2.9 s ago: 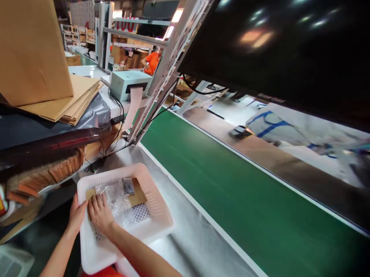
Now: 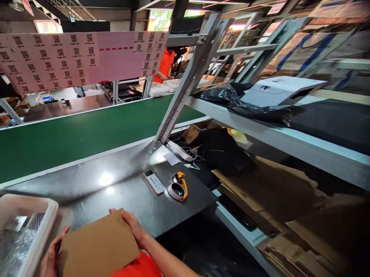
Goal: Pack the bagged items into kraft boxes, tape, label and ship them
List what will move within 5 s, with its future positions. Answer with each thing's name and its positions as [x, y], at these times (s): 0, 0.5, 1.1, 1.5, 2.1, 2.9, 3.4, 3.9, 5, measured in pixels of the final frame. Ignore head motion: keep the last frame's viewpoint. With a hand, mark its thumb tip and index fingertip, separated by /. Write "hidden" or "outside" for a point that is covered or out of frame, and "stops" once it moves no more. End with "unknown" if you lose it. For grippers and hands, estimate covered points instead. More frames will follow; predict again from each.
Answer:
small kraft box: [99, 248] [104, 256] [102, 229] [107, 230] [108, 233] [91, 244] [93, 243] hidden [112, 234]
yellow tape dispenser: [178, 187] [178, 187] [178, 187] [179, 189] [136, 215] [110, 233] [111, 233] [108, 235] [161, 226]
left hand: [54, 245]/[66, 236] [74, 240]/[72, 226] [81, 236]/[82, 221] [84, 239]/[89, 227] [87, 238]/[90, 228] [89, 229]/[97, 234] [76, 236]/[82, 242] unknown
right hand: [123, 211]/[112, 215] [121, 219]/[116, 210] [119, 224]/[112, 211] [179, 188]/[185, 185] [143, 222]/[135, 207] [120, 234]/[103, 229] [120, 240]/[105, 234] [119, 239]/[104, 232] [172, 226]/[156, 222]

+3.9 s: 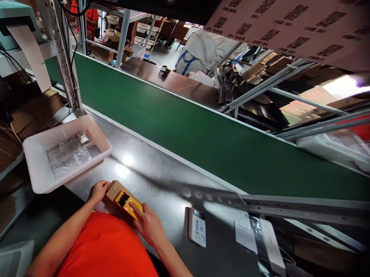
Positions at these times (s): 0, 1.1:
yellow tape dispenser: [129, 205] [183, 260]
right hand: [138, 219]/[129, 202] outside/[181, 254]

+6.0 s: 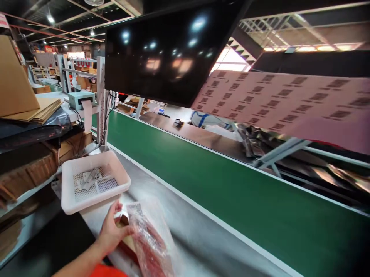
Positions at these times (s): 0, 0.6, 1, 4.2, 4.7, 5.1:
small kraft box: [130, 237] [130, 237] [130, 237] [130, 237] [130, 237] [138, 248]
clear bubble wrap bag: hidden [82, 209] [71, 203] [142, 252] [136, 246] [134, 248]
small bagged item: [92, 175] [92, 175] [92, 175] [140, 242] [131, 236] [128, 242]
left hand: [132, 229]/[123, 206] [72, 203]/[73, 200] [58, 195]/[61, 191] [145, 250]/[149, 251] [134, 241]/[123, 221] [120, 230]/[121, 221]

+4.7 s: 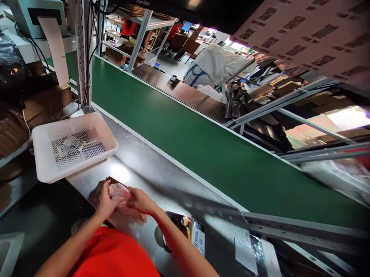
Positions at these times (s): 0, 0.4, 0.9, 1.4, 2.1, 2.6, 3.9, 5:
yellow tape dispenser: [176, 231] [176, 231] [176, 231] [176, 231] [176, 231] [176, 231] [135, 217] [129, 211]
small bagged item: [119, 192] [116, 196] [112, 190] [125, 196] [125, 196] hidden hidden hidden
left hand: [121, 197]/[111, 181] [108, 188]/[109, 181] unknown
right hand: [129, 205]/[125, 199] [120, 194]/[121, 195] [117, 193]/[113, 191] [132, 216]/[141, 204] [132, 215]/[136, 205] [126, 210]/[134, 196] [140, 231]/[138, 214] [135, 227]/[130, 208]

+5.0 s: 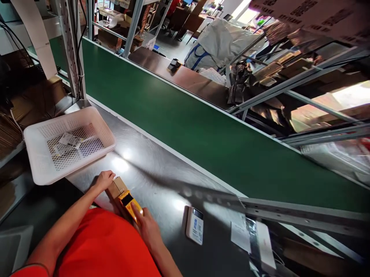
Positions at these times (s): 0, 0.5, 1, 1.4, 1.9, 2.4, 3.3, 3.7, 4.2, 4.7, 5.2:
small kraft box: hidden [117, 194] [118, 195] [119, 196] [123, 202] [132, 209] [136, 217] [138, 221] [135, 214] [119, 198] [119, 197]
yellow tape dispenser: [131, 205] [127, 203] [127, 204] [131, 208] [138, 216] [154, 230] [164, 241] [167, 247] [157, 232] [155, 242] [155, 243]
right hand: [136, 221]/[131, 203] [136, 218]/[128, 200] [134, 219]/[127, 200] [139, 222]/[131, 202] [145, 230]/[137, 209] [153, 241]/[149, 223] [159, 246]/[156, 230] [160, 249]/[158, 235] [152, 239]/[147, 221] [155, 257]/[148, 234] [154, 257]/[146, 234]

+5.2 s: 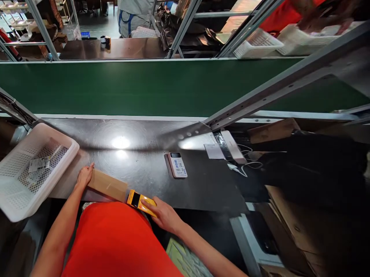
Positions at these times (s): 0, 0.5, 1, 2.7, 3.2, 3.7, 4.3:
small kraft box: [108, 186] [114, 188] [100, 179] [111, 163] [114, 162] [117, 162] [117, 162]
yellow tape dispenser: [142, 203] [139, 199] [153, 204] hidden hidden [150, 173] [150, 173]
white printed label: [38, 165] [38, 165] [38, 165] [38, 165] [46, 166] [75, 161] [112, 198]
left hand: [92, 163]/[91, 173] [107, 176]/[103, 165] [114, 194]/[119, 175] [56, 156]/[54, 147] [49, 169]/[49, 165] [75, 159]/[72, 158] [103, 176]/[104, 177]
right hand: [154, 213]/[141, 200] [147, 210]/[136, 196] [160, 212]/[148, 198] [108, 168]/[98, 156] unknown

